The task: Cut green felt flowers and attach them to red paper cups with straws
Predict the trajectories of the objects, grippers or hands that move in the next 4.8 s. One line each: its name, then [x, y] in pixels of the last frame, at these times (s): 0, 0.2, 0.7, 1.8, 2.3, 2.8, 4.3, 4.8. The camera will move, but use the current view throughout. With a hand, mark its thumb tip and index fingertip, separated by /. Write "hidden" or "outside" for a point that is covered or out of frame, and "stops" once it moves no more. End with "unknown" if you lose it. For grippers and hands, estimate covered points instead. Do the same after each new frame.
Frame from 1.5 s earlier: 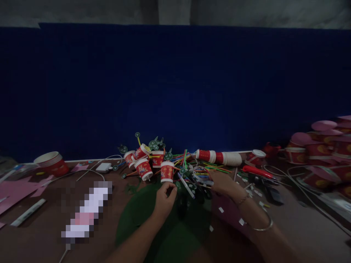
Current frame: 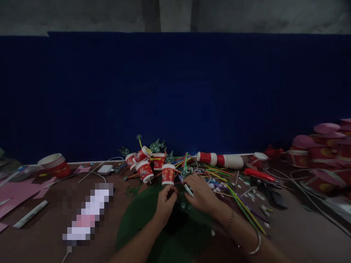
red paper cup with straws and green felt flowers: [168, 174] [168, 174] [168, 174] [168, 174] [169, 173] [180, 174] [177, 177] [174, 180]
small green felt cutout: [175, 189] [177, 189] [179, 189] [177, 187] [160, 181] [159, 172] [163, 164] [163, 164]
small white and blue glue bottle: [189, 190] [189, 191] [206, 187] stops
left hand: [178, 191]/[176, 194] [179, 191]/[178, 194] [178, 189]/[177, 193] [176, 188]/[175, 190] [161, 182]/[161, 183] [159, 174]/[158, 175] [163, 165]/[163, 165] unknown
right hand: [190, 189]/[187, 184] [183, 191]/[181, 190] [182, 188]/[182, 188] [180, 189]/[179, 189] [167, 178]/[173, 172] [178, 179]/[178, 174] [174, 186]/[177, 177] [173, 190]/[174, 179]

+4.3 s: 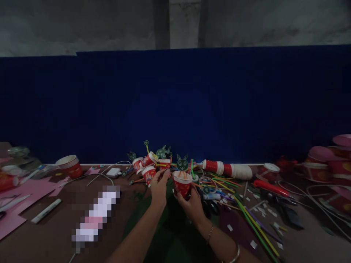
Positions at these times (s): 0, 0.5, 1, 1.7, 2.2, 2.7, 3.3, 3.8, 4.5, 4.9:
red paper cup with straws and green felt flowers: [182, 184] [180, 186] [176, 188] [178, 195] [180, 196] [179, 194] [178, 193] [180, 195] [180, 195] [178, 197]
small green felt cutout: [169, 169] [169, 170] [169, 170] [177, 174] [177, 173] [179, 175] [177, 171] [180, 174] stops
right hand: [179, 193]/[183, 183] [178, 197]/[180, 186] [179, 195]/[180, 184] [188, 176]/[187, 179] [187, 176]/[184, 177] [188, 177]/[187, 180] [188, 175]/[183, 171] [188, 177]/[187, 180] stops

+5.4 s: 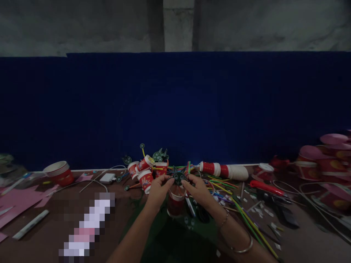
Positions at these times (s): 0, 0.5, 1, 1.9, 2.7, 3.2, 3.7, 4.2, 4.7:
red paper cup with straws and green felt flowers: [176, 202] [177, 204] [181, 205] [182, 204] [177, 188] [178, 190] [177, 187] [179, 198] [179, 204]
small green felt cutout: [177, 178] [177, 177] [178, 179] [179, 179] [180, 167] [179, 165] [170, 163] [173, 175] [177, 179]
left hand: [175, 179]/[175, 181] [175, 179]/[175, 179] [178, 181]/[178, 181] [178, 180]/[177, 182] [183, 188]/[178, 175] [184, 191]/[181, 176] [176, 180]/[169, 168] [176, 177]/[176, 174] [179, 181]/[179, 178]
right hand: [183, 181]/[184, 186] [184, 180]/[185, 186] [185, 180]/[189, 187] [185, 180]/[189, 186] [189, 186]/[184, 175] [187, 188]/[186, 182] [192, 176]/[195, 173] [188, 177]/[188, 175] [185, 182]/[186, 184]

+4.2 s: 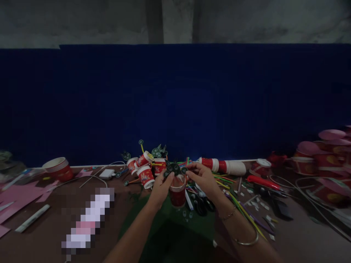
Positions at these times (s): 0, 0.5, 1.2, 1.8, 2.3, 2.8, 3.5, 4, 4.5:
red paper cup with straws and green felt flowers: [177, 192] [177, 198] [177, 199] [179, 199] [180, 198] [178, 200] [177, 197] [183, 196] [181, 196]
small green felt cutout: [171, 170] [175, 175] stops
left hand: [174, 173]/[175, 170] [177, 177]/[177, 173] [178, 177]/[179, 176] [179, 177]/[181, 173] [173, 174]/[176, 173] [172, 173]/[176, 174] stops
right hand: [186, 172]/[186, 170] [183, 177]/[184, 179] [184, 178]/[184, 179] [185, 177]/[186, 180] [185, 174]/[188, 178] [185, 176]/[187, 180] [184, 175]/[183, 178] [186, 174]/[188, 179] [185, 174]/[187, 180]

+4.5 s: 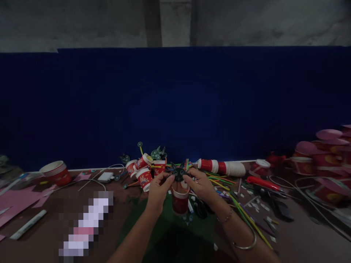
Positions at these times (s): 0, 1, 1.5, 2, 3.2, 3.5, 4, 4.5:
red paper cup with straws and green felt flowers: [180, 199] [178, 203] [175, 198] [178, 202] [176, 192] [176, 184] [171, 164] [174, 162]
small green felt cutout: [177, 175] [176, 176] [177, 175] [177, 177] [171, 170] [173, 162] [169, 150] [170, 149]
left hand: [175, 176]/[174, 178] [178, 181]/[172, 179] [175, 177]/[174, 172] [178, 181]/[177, 181] [170, 173]/[171, 175] [160, 168]/[151, 162] [149, 167]/[140, 162] [151, 168]/[144, 162]
right hand: [185, 176]/[186, 182] [182, 179]/[184, 185] [182, 178]/[184, 184] [182, 181]/[183, 184] [177, 199]/[177, 174] [174, 190]/[175, 174] [169, 169]/[175, 159] [170, 166]/[181, 154]

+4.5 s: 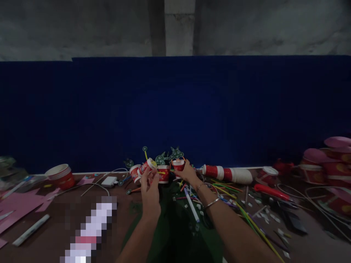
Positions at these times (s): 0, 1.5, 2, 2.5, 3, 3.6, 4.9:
red paper cup: [210, 171] [215, 172] [213, 167] [214, 171] [213, 171] [193, 170] [188, 194]
black-handled scissors: [207, 216] [207, 216] [207, 216] [207, 216] [207, 216] [207, 216] [207, 195]
left hand: [158, 174]/[150, 167] [210, 175]/[215, 163] [206, 169]/[215, 159] [208, 175]/[217, 161] [206, 175]/[215, 162] [194, 178]/[186, 164] [181, 193]/[180, 188]
right hand: [175, 171]/[186, 160] [222, 177]/[217, 164] [224, 176]/[222, 165] [224, 178]/[221, 167] [223, 178]/[221, 168] [222, 178]/[221, 170] [204, 196]/[203, 183]

